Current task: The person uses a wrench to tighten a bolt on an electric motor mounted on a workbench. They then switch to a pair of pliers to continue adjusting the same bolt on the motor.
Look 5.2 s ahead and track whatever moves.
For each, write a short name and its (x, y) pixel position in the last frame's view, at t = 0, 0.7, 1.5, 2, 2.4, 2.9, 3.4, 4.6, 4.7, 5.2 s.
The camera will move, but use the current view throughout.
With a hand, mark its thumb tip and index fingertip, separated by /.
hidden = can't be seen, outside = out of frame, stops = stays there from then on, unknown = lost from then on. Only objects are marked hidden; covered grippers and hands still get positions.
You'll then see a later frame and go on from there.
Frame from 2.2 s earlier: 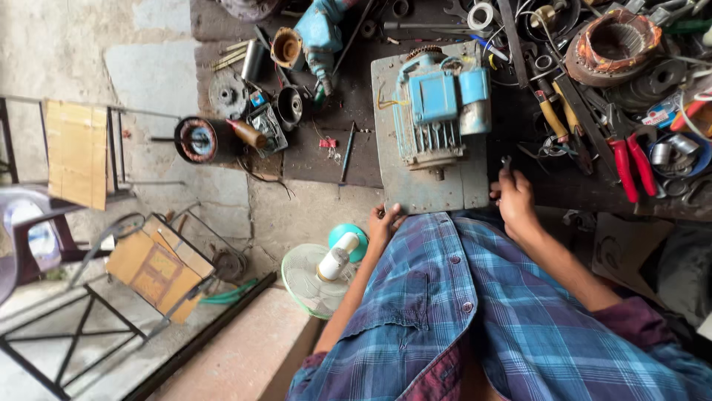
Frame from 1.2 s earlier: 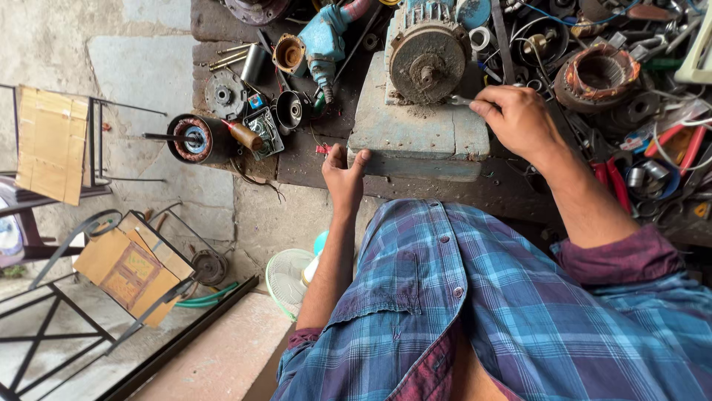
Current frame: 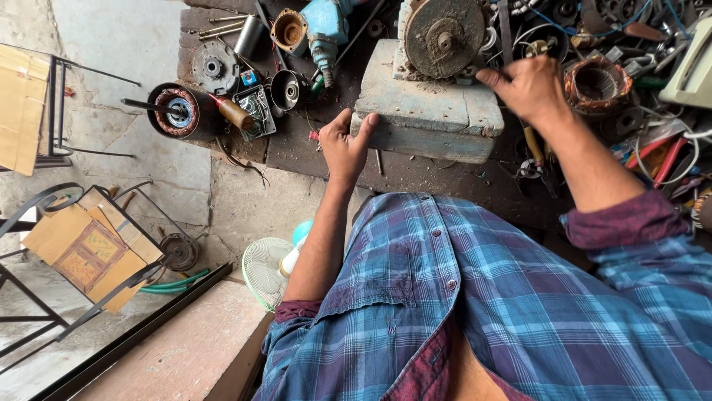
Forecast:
blue electric motor on grey base: (438, 58) (436, 64) (436, 72) (438, 74) (435, 77) (435, 88) (435, 90) (441, 97) stops
small steel wrench: (481, 72) (479, 84) (475, 90) (482, 89) (477, 92) (478, 98) (471, 103) (484, 119) (486, 118) (516, 107)
left hand: (373, 113)/(349, 134) (376, 126)/(351, 142) (375, 131)/(350, 145) (378, 131)/(347, 148) (378, 137)/(351, 152) (379, 145)/(352, 155) (376, 150)/(368, 153) (389, 166)/(371, 170) stops
right hand: (484, 78)/(522, 95) (471, 100)/(513, 106) (463, 104)/(505, 111) (484, 94)/(493, 96) (481, 99)/(497, 104) (474, 102)/(494, 113) (469, 108)/(495, 123) (484, 120)/(516, 131) (487, 123)/(520, 133) (499, 116)/(520, 121)

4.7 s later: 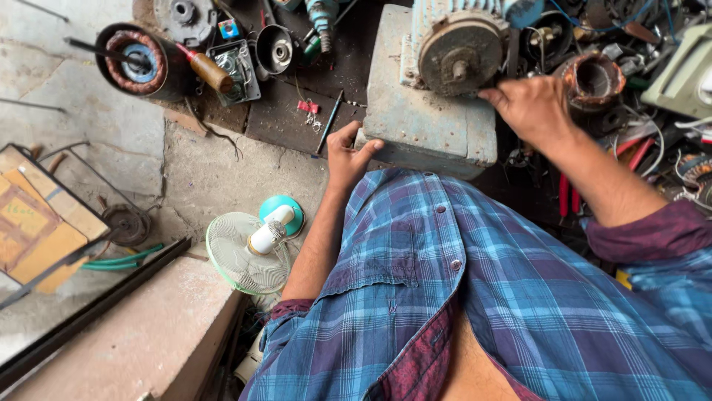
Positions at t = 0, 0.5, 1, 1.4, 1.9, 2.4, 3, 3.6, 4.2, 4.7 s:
blue electric motor on grey base: (445, 70) (443, 72) (447, 50) (445, 51) (442, 53) (448, 43) (453, 34) (448, 38) (449, 47) (449, 62)
small steel wrench: (481, 95) (515, 84) (497, 67) (504, 49) (489, 58) (483, 59) (486, 58) (483, 57) (487, 65) (507, 89)
left hand: (384, 141)/(356, 143) (380, 143)/(359, 141) (385, 95)/(358, 111) (387, 91)/(359, 113) (385, 91)/(366, 109) (386, 87)/(365, 103) (390, 83)/(371, 100) (386, 89)/(366, 104) (388, 100)/(357, 111) (388, 133)/(363, 133)
right hand: (482, 100)/(513, 112) (497, 92)/(516, 100) (501, 77)/(507, 73) (503, 58)/(514, 57) (493, 68)/(519, 86) (490, 61)/(513, 79) (493, 59)/(523, 87) (489, 63)/(525, 89) (497, 74)/(532, 95) (517, 94)/(518, 94)

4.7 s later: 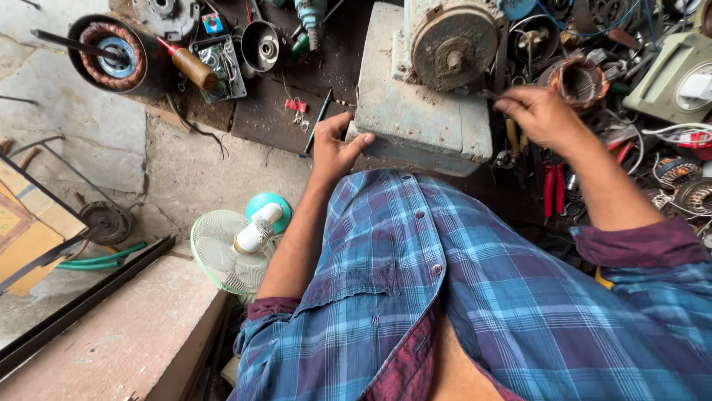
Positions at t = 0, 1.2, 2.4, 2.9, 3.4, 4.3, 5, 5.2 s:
blue electric motor on grey base: (439, 67) (425, 67) (426, 66) (431, 59) (429, 66) (434, 62) (437, 57) (436, 57)
small steel wrench: (494, 97) (466, 67) (473, 65) (470, 67) (499, 49) (498, 73) (484, 61) (482, 58)
left hand: (376, 135)/(351, 134) (365, 100)/(347, 106) (372, 96)/(350, 107) (374, 97)/(357, 103) (374, 103)/(366, 102) (375, 101)/(352, 108) (376, 102)/(366, 102) (376, 92)/(354, 105)
right hand: (503, 102)/(504, 102) (469, 73)/(502, 90) (491, 68)/(510, 73) (484, 67)/(514, 91) (495, 65)/(531, 48) (501, 76)/(505, 81) (487, 72)/(512, 89) (487, 73)/(512, 89)

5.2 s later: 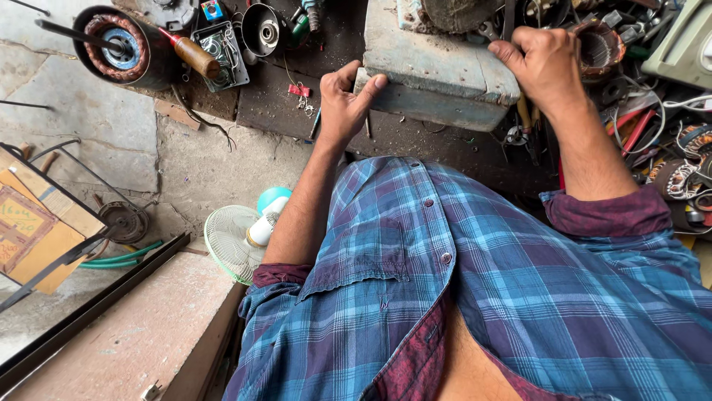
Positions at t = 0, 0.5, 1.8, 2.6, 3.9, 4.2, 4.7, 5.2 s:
small steel wrench: (492, 37) (484, 40) (497, 29) (504, 50) (490, 52) (480, 55) (470, 57) (489, 59)
left hand: (384, 76)/(363, 92) (383, 73)/(365, 90) (382, 81)/(374, 82) (383, 83)/(365, 93) (387, 85)/(368, 93) (383, 88)/(363, 98) (380, 98)/(348, 104) (382, 102)/(359, 106)
right hand: (498, 52)/(525, 67) (493, 49)/(512, 60) (501, 34)/(516, 32) (508, 55)/(519, 73) (493, 57)/(508, 72) (482, 62)/(503, 75) (473, 59)/(496, 79) (487, 65)/(509, 79)

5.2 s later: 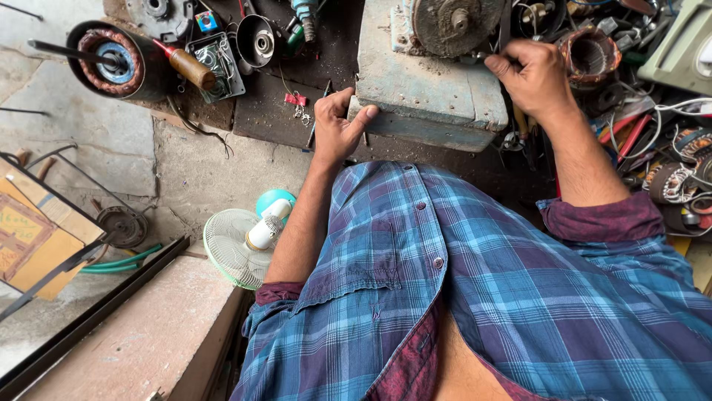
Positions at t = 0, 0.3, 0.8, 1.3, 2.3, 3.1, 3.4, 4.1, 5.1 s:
blue electric motor on grey base: (441, 50) (440, 43) (433, 45) (447, 35) (436, 58) (444, 52) (444, 52) (464, 63) (469, 35)
small steel wrench: (489, 56) (482, 44) (475, 35) (540, 62) hidden hidden (543, 118) hidden hidden
left hand: (378, 106)/(355, 110) (376, 94)/(353, 104) (373, 78)/(357, 88) (378, 108)/(357, 110) (390, 172)/(377, 161) (396, 169)/(380, 147) (416, 81)/(413, 68) (547, 25)/outside outside
right hand: (487, 62)/(511, 75) (486, 47)/(517, 73) (480, 38)/(508, 62) (532, 71)/(538, 82) (478, 134)/(483, 144) (503, 132)/(504, 127) (546, 132)/(545, 132) (463, 168)/(467, 165) outside

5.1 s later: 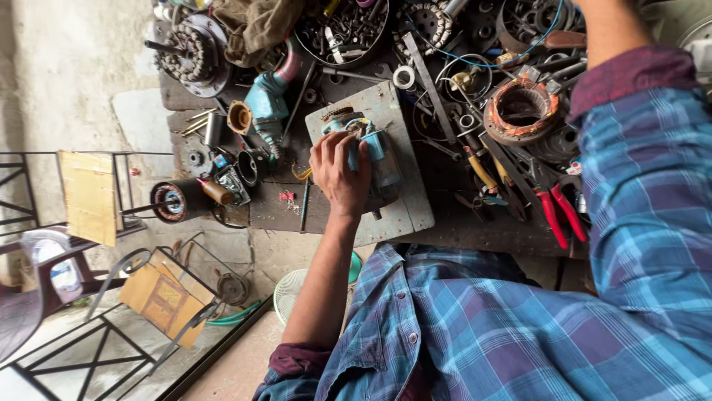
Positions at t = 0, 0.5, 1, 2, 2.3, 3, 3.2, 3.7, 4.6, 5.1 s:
blue electric motor on grey base: (365, 163) (367, 158) (367, 170) (384, 218) stops
silver locking pliers: hidden hidden hidden (432, 318) (439, 310) (430, 277) (432, 273) (433, 280) (437, 268) (418, 262)
left hand: (363, 142)/(352, 136) (363, 138)/(352, 133) (366, 157)/(354, 148) (441, 336)/(439, 327) (452, 337)/(449, 324) (410, 301)/(411, 290) (403, 288)/(403, 279) (424, 293)/(423, 287) (417, 275)/(409, 263) (401, 269)/(402, 260)

